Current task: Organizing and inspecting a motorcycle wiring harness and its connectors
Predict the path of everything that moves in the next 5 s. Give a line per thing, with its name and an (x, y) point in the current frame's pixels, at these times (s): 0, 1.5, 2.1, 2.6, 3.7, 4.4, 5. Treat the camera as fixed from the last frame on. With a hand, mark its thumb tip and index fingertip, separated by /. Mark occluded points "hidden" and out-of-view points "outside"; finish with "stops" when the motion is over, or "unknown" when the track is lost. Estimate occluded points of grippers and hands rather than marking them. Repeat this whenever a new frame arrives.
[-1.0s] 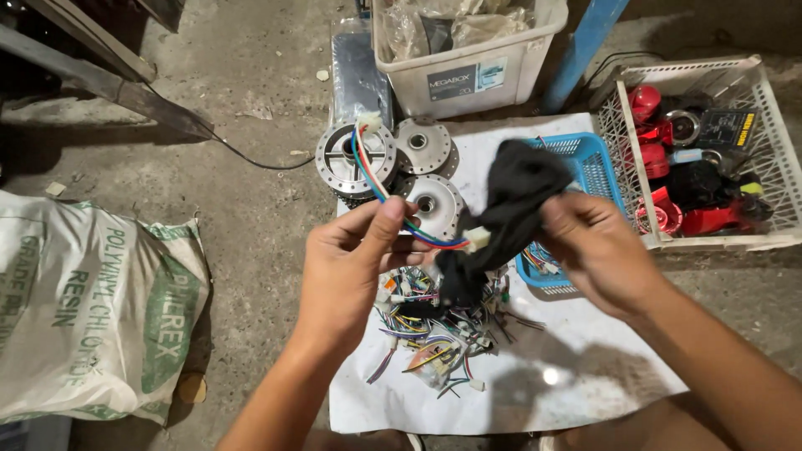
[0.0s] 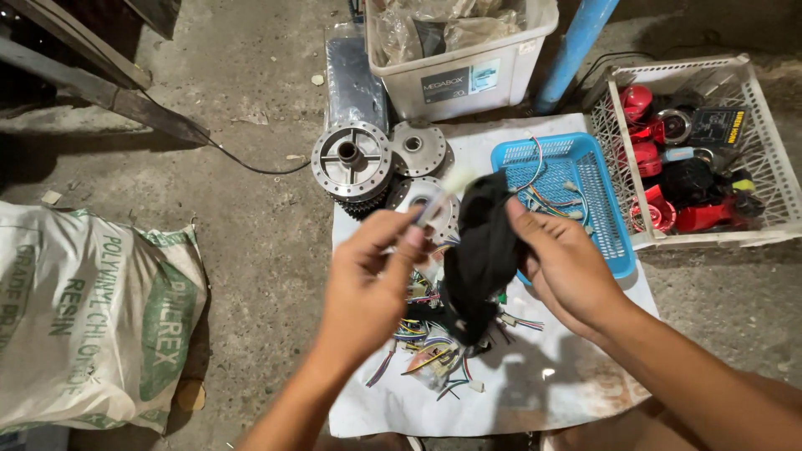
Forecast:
black cloth rag: (482, 257) (450, 290) (449, 305) (439, 315) (509, 308) (462, 317) (418, 315)
multicolored wire harness with white connectors: (425, 218) (464, 238) (413, 255) (361, 209) (565, 239) stops
left hand: (421, 236)/(435, 212) (461, 256)/(461, 243) (443, 240)/(426, 219) (384, 214)/(379, 189) (639, 205)/(566, 143) (553, 216)/(488, 163) (417, 284)/(409, 262)
right hand: (517, 211)/(485, 227) (481, 255)/(464, 247) (442, 294)/(436, 293) (434, 329)/(434, 331) (529, 290)/(523, 285) (481, 296)/(500, 276) (424, 319)/(418, 318)

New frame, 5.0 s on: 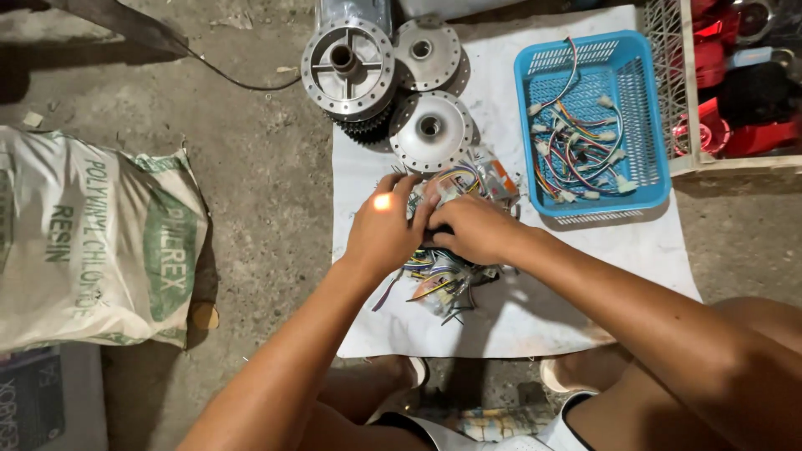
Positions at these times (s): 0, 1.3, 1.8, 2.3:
black cloth rag: (430, 238) (465, 167) (538, 151) (514, 170)
red, green and black wire harness: hidden (433, 108) (505, 118) (548, 81)
left hand: (429, 204)/(421, 180) (436, 149)/(432, 138) (491, 157)/(496, 137) (506, 143)/(516, 125)
right hand: (437, 242)/(430, 241) (463, 137)/(451, 140) (542, 76)/(516, 90) (516, 135)/(503, 109)

